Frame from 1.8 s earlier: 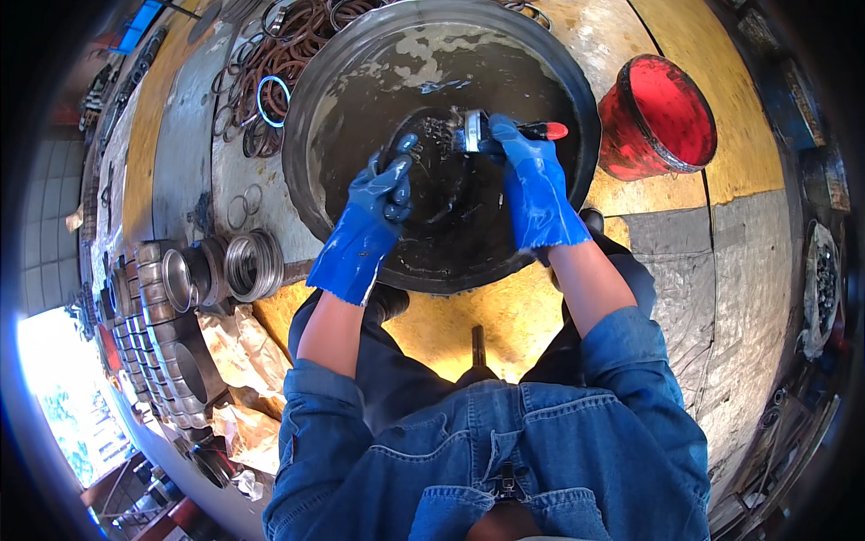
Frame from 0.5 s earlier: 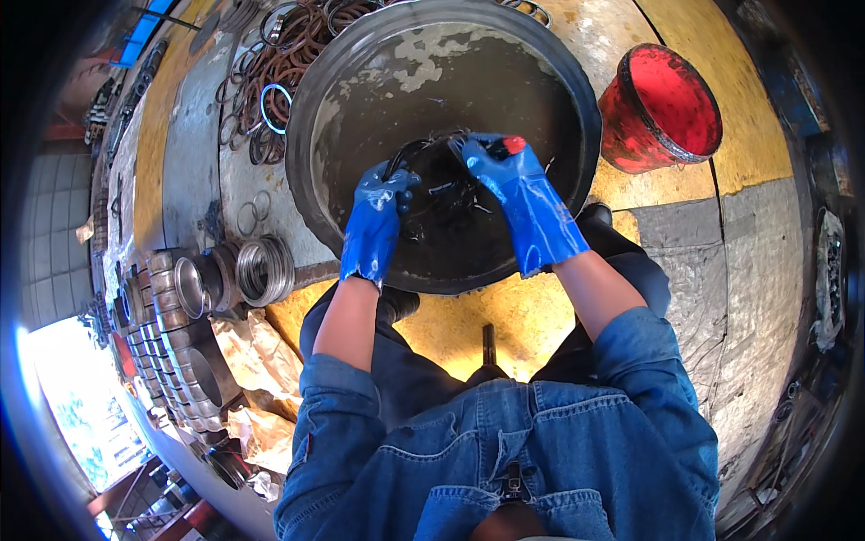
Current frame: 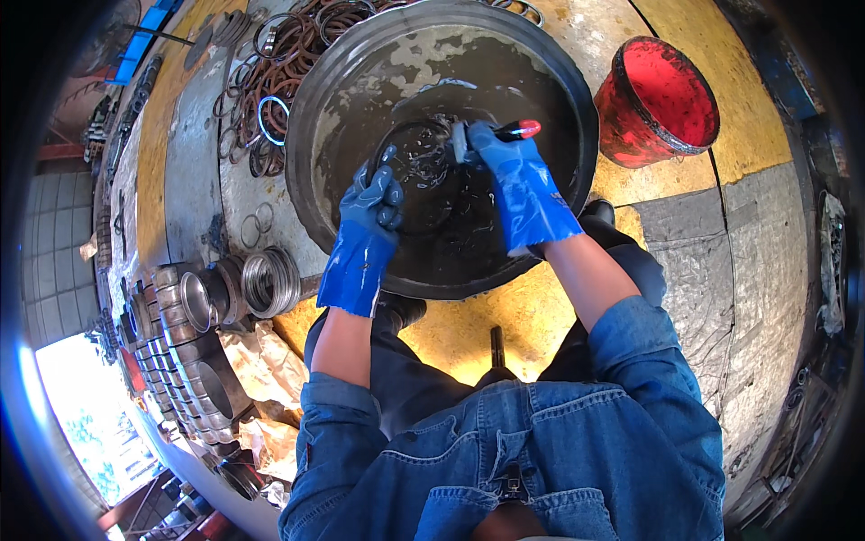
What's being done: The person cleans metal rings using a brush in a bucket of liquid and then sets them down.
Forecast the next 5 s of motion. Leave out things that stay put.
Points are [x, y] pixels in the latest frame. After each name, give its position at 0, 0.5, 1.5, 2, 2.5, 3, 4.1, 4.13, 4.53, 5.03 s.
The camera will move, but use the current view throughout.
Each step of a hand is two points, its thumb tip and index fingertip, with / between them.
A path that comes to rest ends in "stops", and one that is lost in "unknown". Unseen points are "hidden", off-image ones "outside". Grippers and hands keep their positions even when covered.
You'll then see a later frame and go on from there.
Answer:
paintbrush with red-tipped black handle: [484, 138] [457, 132] [473, 155] [473, 173] [488, 151] [493, 151] [455, 130] [453, 130] [466, 179] [462, 152]
large black metal ring: [414, 176] [405, 178] [421, 164] [413, 154] [411, 151] [426, 166] [404, 171] [406, 170] [406, 159] [416, 169]
left hand: [388, 173]/[391, 157] [368, 172]/[376, 156] [402, 163]/[405, 148] [385, 160]/[387, 142] [379, 168]/[354, 143] [413, 176]/[416, 163] [377, 165]/[382, 150] [378, 166]/[383, 151] [384, 157]/[388, 139] [403, 165]/[403, 148]
right hand: [466, 134]/[459, 137] [443, 134]/[439, 120] [466, 160]/[465, 149] [462, 168]/[465, 172] [471, 162]/[477, 164] [483, 155]/[491, 149] [448, 139]/[439, 123] [444, 138]/[433, 121] [460, 179]/[464, 186] [461, 152]/[454, 142]

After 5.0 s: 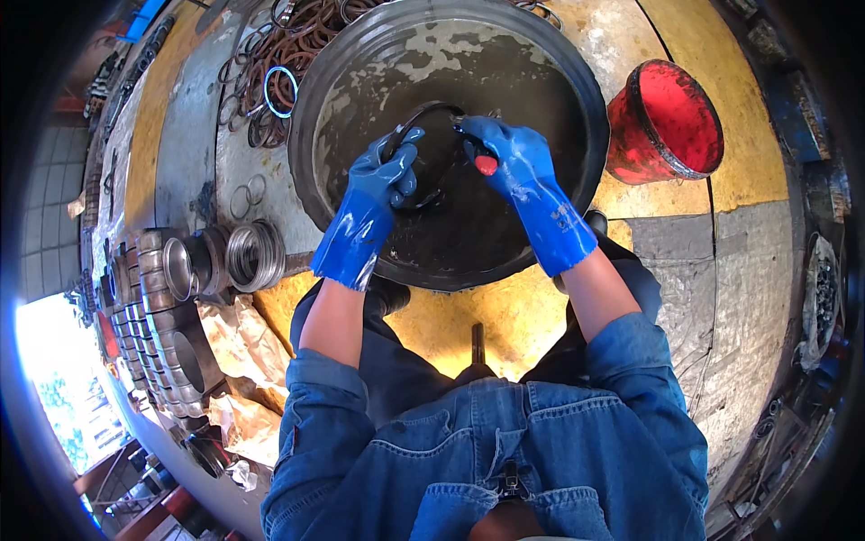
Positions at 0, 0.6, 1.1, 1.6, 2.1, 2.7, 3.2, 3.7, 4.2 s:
paintbrush with red-tipped black handle: [472, 145] [483, 162] [502, 151] [501, 150] [454, 148] [475, 124] [475, 167] [472, 145] [454, 188]
large black metal ring: [424, 156] [415, 136] [423, 138] [437, 153] [424, 165] [408, 151] [412, 143] [429, 152] [444, 149]
left hand: [412, 149]/[413, 133] [387, 136]/[391, 120] [386, 144]/[360, 118] [422, 162]/[422, 154] [404, 155]/[405, 143] [379, 144]/[381, 127] [387, 144]/[390, 124] [409, 148]/[413, 132] [425, 157]/[426, 140]
right hand: [471, 145]/[466, 134] [470, 166]/[468, 167] [476, 153]/[485, 157] [491, 147]/[499, 137] [439, 147]/[432, 127] [464, 130]/[458, 113] [469, 163]/[467, 169] [469, 148]/[465, 134] [449, 174]/[443, 178]

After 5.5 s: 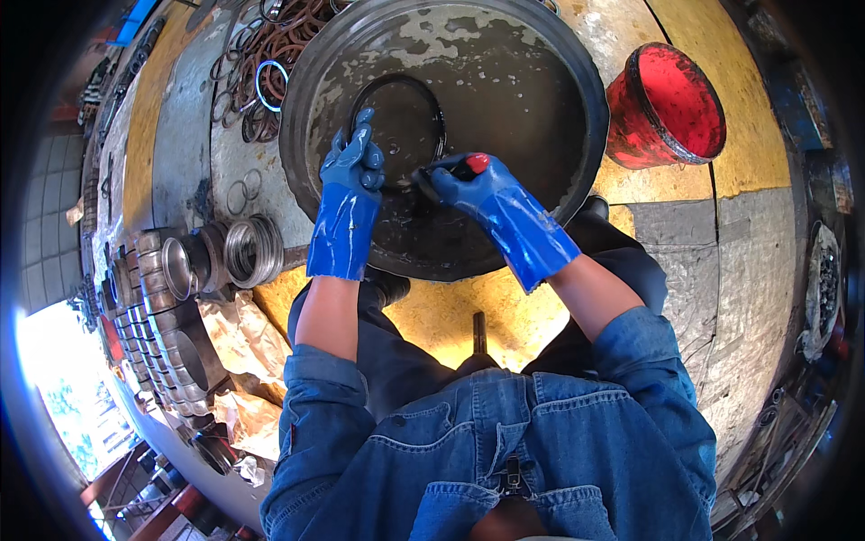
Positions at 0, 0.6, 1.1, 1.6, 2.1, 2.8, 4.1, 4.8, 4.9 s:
paintbrush with red-tipped black handle: [446, 173] [503, 122] [475, 154] [439, 185] [488, 130] [445, 184] [468, 142] [489, 148] [491, 149]
large black metal ring: [397, 130] [405, 149] [403, 130] [397, 126] [431, 154] [409, 161] [413, 145] [388, 117] [387, 108]
left hand: [366, 128]/[369, 114] [367, 138]/[379, 127] [368, 125]/[373, 113] [374, 129]/[378, 114] [418, 146]/[422, 134] [405, 159]/[405, 154] [392, 143]/[395, 125] [349, 130]/[357, 116] [345, 128]/[358, 114]
right hand: [435, 178]/[432, 173] [487, 125]/[490, 120] [469, 150]/[472, 160] [429, 186]/[430, 186] [488, 131]/[486, 113] [438, 193]/[439, 192] [472, 139]/[445, 119] [463, 153]/[465, 155] [469, 148]/[471, 149]

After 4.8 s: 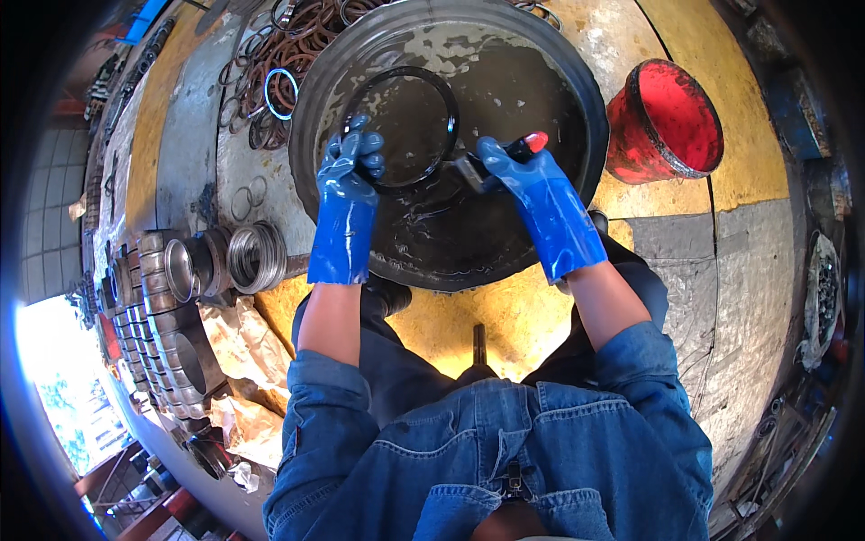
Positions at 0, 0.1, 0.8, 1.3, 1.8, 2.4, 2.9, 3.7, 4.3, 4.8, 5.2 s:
paintbrush with red-tipped black handle: [495, 162] [497, 163] [480, 173] [468, 151] [454, 184] [480, 145] [524, 120] [561, 120] [573, 105] [591, 110] [610, 116]
large black metal ring: [399, 128] [399, 120] [451, 180] [417, 160] [421, 141] [413, 139] [448, 113] [471, 135] outside [317, 9] [317, 9]
left hand: [360, 139]/[368, 126] [357, 137]/[370, 125] [453, 189]/[448, 166] [393, 141]/[394, 138] [392, 137]/[401, 129] [373, 131]/[384, 124] [353, 123]/[375, 108] [429, 158]/[441, 158] [289, 40]/[309, 39] [398, 116]/[380, 118] [442, 80]/[441, 82]
right hand: [470, 166]/[472, 168] [476, 161]/[478, 163] [479, 172]/[477, 162] [472, 156]/[457, 144] [450, 176]/[445, 175] [483, 154]/[475, 131] [532, 105]/[523, 104] [556, 110]/[553, 128] [563, 93]/[555, 109] [590, 96]/[577, 109] [610, 108]/[596, 117]

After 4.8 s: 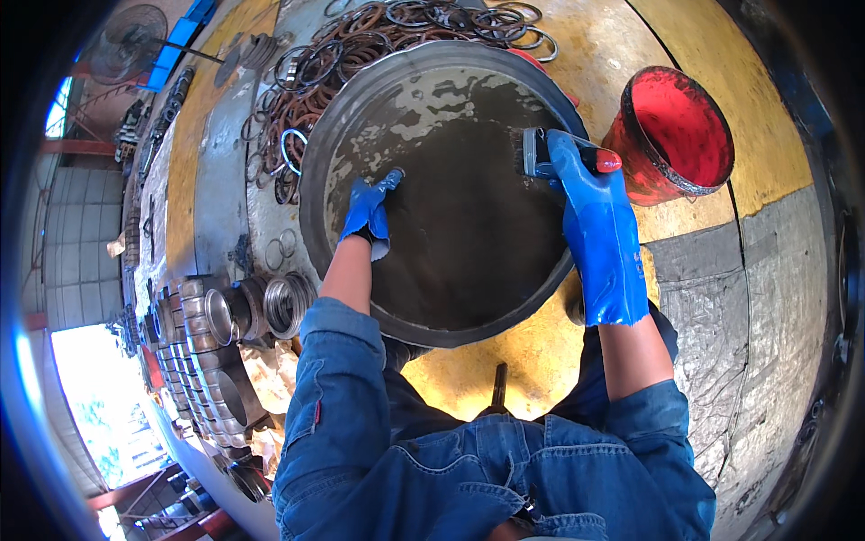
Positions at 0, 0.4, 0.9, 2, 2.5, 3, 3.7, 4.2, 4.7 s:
paintbrush with red-tipped black handle: [560, 154] [582, 154] [586, 152] [539, 154] [519, 165] [474, 202] [479, 212] [466, 223] [480, 210]
small copper-brown metal ring: hidden hidden hidden hidden hidden [409, 244] [406, 228] [420, 217] [416, 211]
left hand: [394, 175]/[380, 176] [431, 132]/[432, 133] [508, 189]/[505, 177] [444, 288]/[443, 274] [435, 287]/[441, 275] [404, 246]/[409, 239] [401, 227]/[402, 221] [417, 223]/[413, 208] [393, 213]/[408, 205]
right hand: [554, 140]/[547, 154] [579, 147]/[570, 157] [586, 142]/[574, 150] [540, 142]/[528, 146] [504, 153]/[503, 164] [462, 189]/[464, 207] [460, 212]/[467, 211] [444, 228]/[440, 233] [449, 216]/[456, 223]

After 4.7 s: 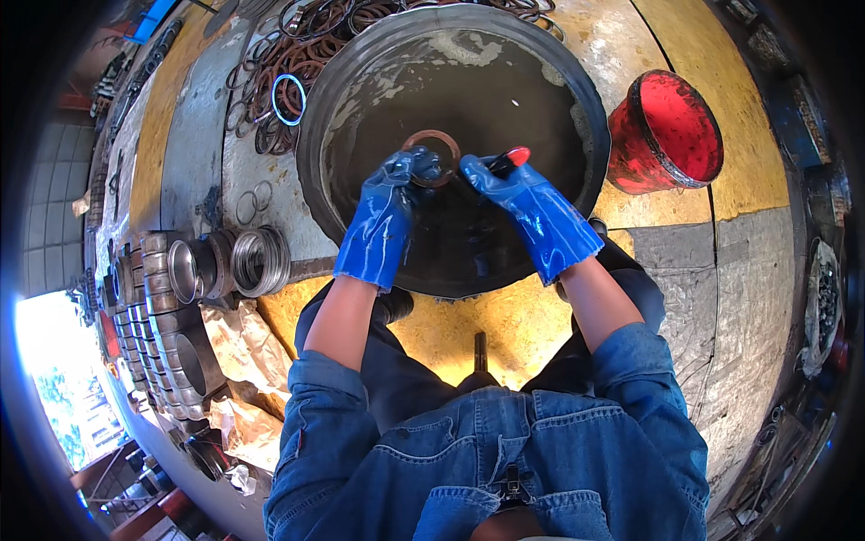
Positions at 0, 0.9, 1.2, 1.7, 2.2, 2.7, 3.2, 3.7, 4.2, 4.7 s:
paintbrush with red-tipped black handle: [495, 166] [469, 167] [482, 173] [501, 158] [468, 184] [459, 171] [506, 163] [468, 177] [481, 169] [502, 191]
small copper-brown metal ring: [431, 158] [421, 174] [436, 167] [412, 154] [434, 176] [422, 169] [425, 166] [421, 165] [422, 168] [326, 133]
left hand: [408, 156]/[423, 151] [417, 171]/[415, 168] [435, 172]/[432, 165] [395, 152]/[405, 151] [419, 163]/[432, 175] [416, 174]/[427, 166] [410, 164]/[418, 161] [403, 160]/[418, 157] [406, 164]/[417, 160] [335, 161]/[332, 156]
right hand: [464, 167]/[467, 176] [458, 172]/[456, 164] [458, 173]/[460, 174] [486, 144]/[473, 152] [464, 188]/[471, 182] [448, 181]/[444, 165] [483, 160]/[484, 167] [460, 181]/[459, 173] [469, 170]/[465, 158] [488, 188]/[482, 172]

